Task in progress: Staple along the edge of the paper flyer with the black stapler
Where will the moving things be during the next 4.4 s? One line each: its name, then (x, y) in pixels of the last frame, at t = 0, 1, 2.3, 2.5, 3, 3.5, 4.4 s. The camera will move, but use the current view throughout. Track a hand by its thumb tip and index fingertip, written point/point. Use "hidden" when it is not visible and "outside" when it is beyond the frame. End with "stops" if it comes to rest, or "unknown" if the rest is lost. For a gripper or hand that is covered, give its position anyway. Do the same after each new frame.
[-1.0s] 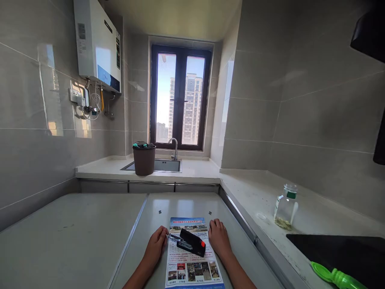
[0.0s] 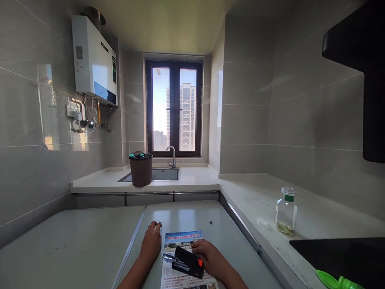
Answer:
black stapler: (188, 262) (188, 263) (185, 262) (186, 263) (186, 262) (188, 264) (204, 239)
small strip of staples: (159, 224) (162, 246) hidden hidden hidden hidden hidden
left hand: (156, 234)/(162, 225) (165, 246)/(165, 244) (171, 265)/(175, 258) (171, 266)/(176, 262) (173, 266)/(176, 264) (175, 270)/(177, 256) (172, 259)/(173, 244)
right hand: (199, 254)/(190, 254) (201, 249)/(195, 251) (187, 270)/(183, 255) (187, 270)/(183, 255) (189, 268)/(184, 254) (189, 273)/(184, 257) (204, 240)/(203, 231)

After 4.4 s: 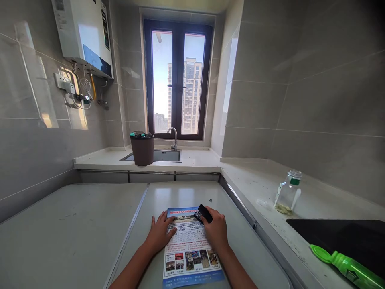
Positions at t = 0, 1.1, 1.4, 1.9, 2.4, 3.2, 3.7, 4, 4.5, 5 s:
black stapler: (204, 214) (206, 214) (209, 215) (202, 223) (192, 229) stops
printed paper flyer: (188, 242) (184, 255) (178, 248) (178, 247) (179, 251) stops
left hand: (173, 229)/(174, 217) (168, 220)/(170, 223) (162, 211)/(161, 212) (160, 210)/(159, 211) (162, 212)/(161, 213) stops
right hand: (204, 215)/(203, 208) (206, 215)/(206, 208) (213, 217)/(210, 209) (203, 226)/(198, 220) (194, 229)/(185, 223) (193, 230)/(184, 224) (194, 230)/(185, 224) (194, 230)/(185, 224) (193, 230)/(185, 225) (195, 232)/(185, 228)

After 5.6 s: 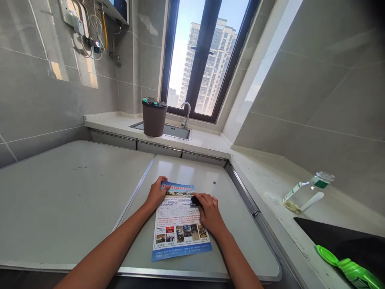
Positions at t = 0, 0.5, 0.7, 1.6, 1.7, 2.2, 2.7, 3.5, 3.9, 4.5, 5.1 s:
black stapler: (196, 201) (210, 198) (203, 195) (212, 201) (220, 203) (220, 203) (220, 203) (223, 207) (218, 204) (166, 194) (163, 194)
printed paper flyer: (179, 219) (180, 220) (181, 221) (214, 218) (223, 222) (221, 219) (221, 219) (221, 219) (215, 215) (163, 208) (162, 204)
left hand: (168, 185)/(168, 181) (169, 191)/(172, 188) (169, 190)/(172, 188) (157, 187)/(164, 185) (158, 187)/(164, 186) (164, 186)/(167, 190) (164, 186)/(166, 190) (165, 186)/(166, 189) (148, 179)/(142, 182) (125, 176)/(119, 181) (124, 175)/(119, 181)
right hand: (202, 207)/(193, 195) (217, 203)/(214, 192) (209, 200)/(206, 190) (218, 206)/(214, 195) (225, 208)/(221, 196) (224, 207)/(222, 195) (223, 207)/(222, 196) (226, 189)/(224, 186) (210, 189)/(209, 183) (161, 182)/(160, 173) (204, 185)/(204, 191)

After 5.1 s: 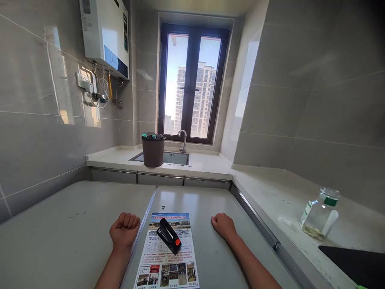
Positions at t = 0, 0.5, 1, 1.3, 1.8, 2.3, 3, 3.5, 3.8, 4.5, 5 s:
black stapler: (169, 236) (169, 236) (169, 236) (169, 236) (169, 236) (176, 238) (200, 240) (198, 235) stops
printed paper flyer: (168, 250) (168, 250) (168, 250) (168, 250) (168, 250) (176, 252) (204, 255) stops
left hand: (126, 219)/(120, 226) (128, 217)/(122, 227) (130, 217)/(123, 225) (130, 217)/(123, 225) (130, 217)/(123, 223) (136, 214)/(129, 222) (174, 242)/(182, 230) (174, 245)/(182, 230) (172, 246)/(181, 229) (184, 243)/(185, 235) (182, 240)/(184, 235)
right hand: (212, 216)/(214, 224) (228, 222)/(230, 231) (228, 222)/(230, 230) (228, 222)/(230, 231) (198, 217)/(195, 218) (177, 228)/(172, 231) (203, 227)/(199, 219) (202, 242)/(196, 225) (203, 236)/(196, 223) (208, 221)/(209, 235) (207, 222)/(215, 234)

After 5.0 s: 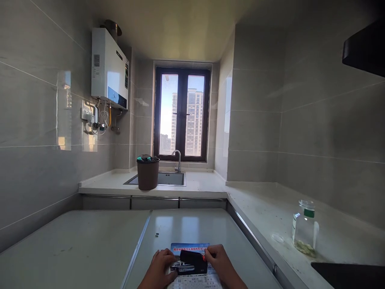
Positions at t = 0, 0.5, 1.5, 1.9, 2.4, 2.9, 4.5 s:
black stapler: (192, 262) (191, 261) (180, 258) (181, 258) (189, 252) (192, 263) (194, 263)
left hand: (177, 273)/(180, 266) (177, 267)/(175, 267) (171, 262)/(177, 256) (170, 252)/(177, 256) (166, 247)/(166, 251) (170, 248)/(173, 250) unknown
right hand: (202, 247)/(211, 262) (194, 269)/(193, 259) (189, 269)/(184, 265) (192, 270)/(184, 266) (204, 256)/(196, 248) (199, 271)/(196, 252) (221, 245)/(218, 246)

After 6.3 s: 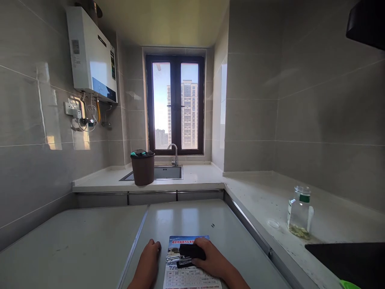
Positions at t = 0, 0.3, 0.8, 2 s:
left hand: (157, 252)/(161, 256) (166, 246)/(167, 256) (171, 248)/(175, 250) (175, 261)/(180, 260)

